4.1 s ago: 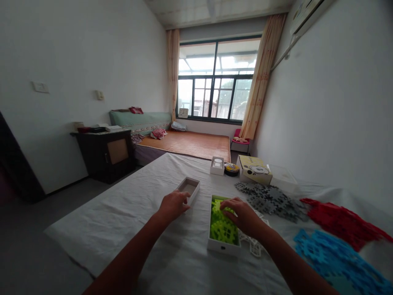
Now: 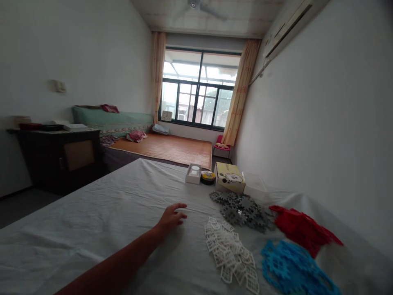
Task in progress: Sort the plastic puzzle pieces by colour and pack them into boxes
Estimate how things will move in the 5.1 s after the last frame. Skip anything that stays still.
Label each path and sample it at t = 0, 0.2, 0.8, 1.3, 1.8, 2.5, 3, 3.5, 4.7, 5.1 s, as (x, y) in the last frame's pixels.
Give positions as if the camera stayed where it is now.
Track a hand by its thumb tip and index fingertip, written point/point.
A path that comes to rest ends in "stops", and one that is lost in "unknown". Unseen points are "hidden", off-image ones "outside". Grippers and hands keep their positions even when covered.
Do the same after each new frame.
white cardboard box base: (193, 175) (193, 175) (191, 178) (178, 256) (173, 253) (180, 252) (181, 250) (182, 254) stops
white moulded box insert: (194, 171) (194, 171) (192, 174) (177, 249) (176, 242) (358, 284) outside stops
large bunch of blue puzzle pieces: (292, 264) (292, 264) (292, 264) (292, 264) (292, 264) (292, 264) (292, 264) (290, 262) (294, 259) (298, 249)
left hand: (183, 216)/(187, 208) (175, 212)/(182, 205) (171, 209)/(179, 204) (174, 211)/(173, 217) (174, 216)/(180, 215) (169, 223)/(177, 217) (181, 214)/(183, 211) (181, 215)/(183, 213) (182, 215)/(183, 216) (181, 215)/(184, 216)

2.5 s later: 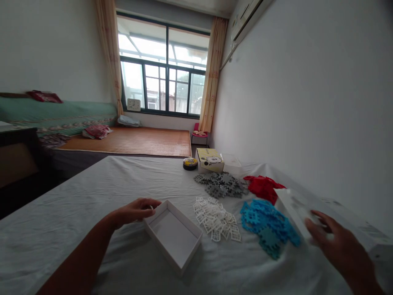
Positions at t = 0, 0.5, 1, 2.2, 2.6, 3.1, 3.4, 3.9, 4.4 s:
white cardboard box base: (173, 234) (174, 233) (175, 235) (176, 235) (176, 236) (178, 237) (180, 243) (181, 237) (181, 236)
white moulded box insert: (298, 213) (331, 246) stops
large bunch of blue puzzle pieces: (265, 218) (265, 218) (259, 213) (261, 211) (264, 203) (212, 190) (174, 223) (176, 232) (176, 232)
left hand: (157, 212)/(165, 205) (169, 202)/(169, 199) (168, 203)/(170, 200) (169, 202)/(171, 203) (169, 202)/(171, 203) (167, 201)/(172, 207) (160, 193)/(170, 202) (165, 197)/(173, 200) (167, 204)/(172, 203)
right hand: (307, 224)/(307, 214) (275, 223)/(276, 205) (259, 221)/(249, 203) (265, 215)/(254, 200) (266, 210)/(257, 196) (208, 196)/(205, 178) (165, 220)/(163, 202) (188, 206)/(186, 203) (176, 195)/(174, 192)

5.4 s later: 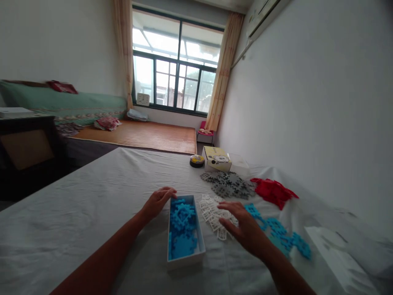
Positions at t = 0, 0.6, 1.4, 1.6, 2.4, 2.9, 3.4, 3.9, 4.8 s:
small bunch of blue puzzle pieces: (261, 218) (261, 218) (256, 213) (252, 213) (256, 218) (198, 216) (178, 249) (187, 251) (187, 251)
stack of light blue puzzle pieces: (289, 241) (272, 248) (270, 254) (270, 254) (270, 254) (270, 254) (270, 254) (270, 254) (273, 260)
right hand: (225, 216)/(221, 206) (268, 245)/(269, 213) (260, 207)/(258, 202) (250, 216)/(247, 201) (256, 226)/(251, 212) (198, 219)/(198, 208) (174, 255)/(171, 252) (228, 223)/(221, 209) (274, 274)/(269, 259)

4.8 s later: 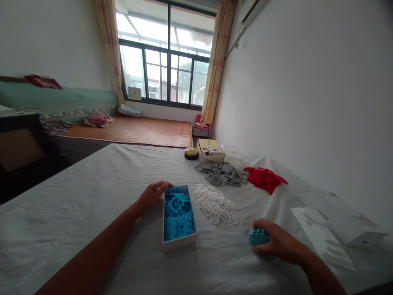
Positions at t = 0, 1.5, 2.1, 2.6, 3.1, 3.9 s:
white cardboard box base: (179, 216) (180, 219) (179, 218) (181, 223) (183, 235) (177, 242)
white moulded box insert: (319, 234) (319, 234) (319, 234) (256, 227) (168, 218) (157, 228)
stack of light blue puzzle pieces: (259, 237) (179, 206) (176, 210) (176, 210) (176, 210) hidden
left hand: (168, 185)/(172, 188) (172, 192)/(177, 190) (174, 190)/(180, 186) (170, 192)/(173, 193) (168, 204)/(176, 197) (167, 198)/(174, 200)
right hand: (259, 248)/(256, 236) (183, 216)/(182, 213) (267, 209)/(266, 202) unknown

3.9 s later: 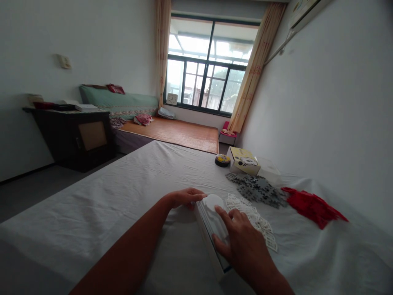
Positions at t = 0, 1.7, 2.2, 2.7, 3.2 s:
clear plastic container: (270, 172) (270, 172) (270, 172) (268, 169) (282, 164)
clear plastic container lid: (271, 167) (271, 167) (271, 167) (268, 163) (283, 158)
left hand: (206, 198)/(210, 201) (207, 190)/(208, 195) stops

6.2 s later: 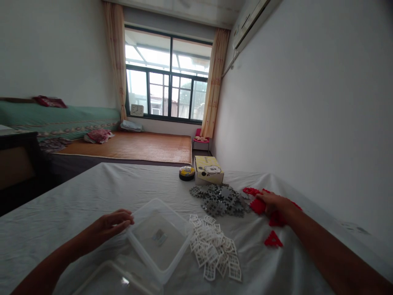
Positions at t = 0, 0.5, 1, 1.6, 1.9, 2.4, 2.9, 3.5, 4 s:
handful of red puzzle pieces: hidden (270, 205) (281, 197) (153, 233) (158, 236) stops

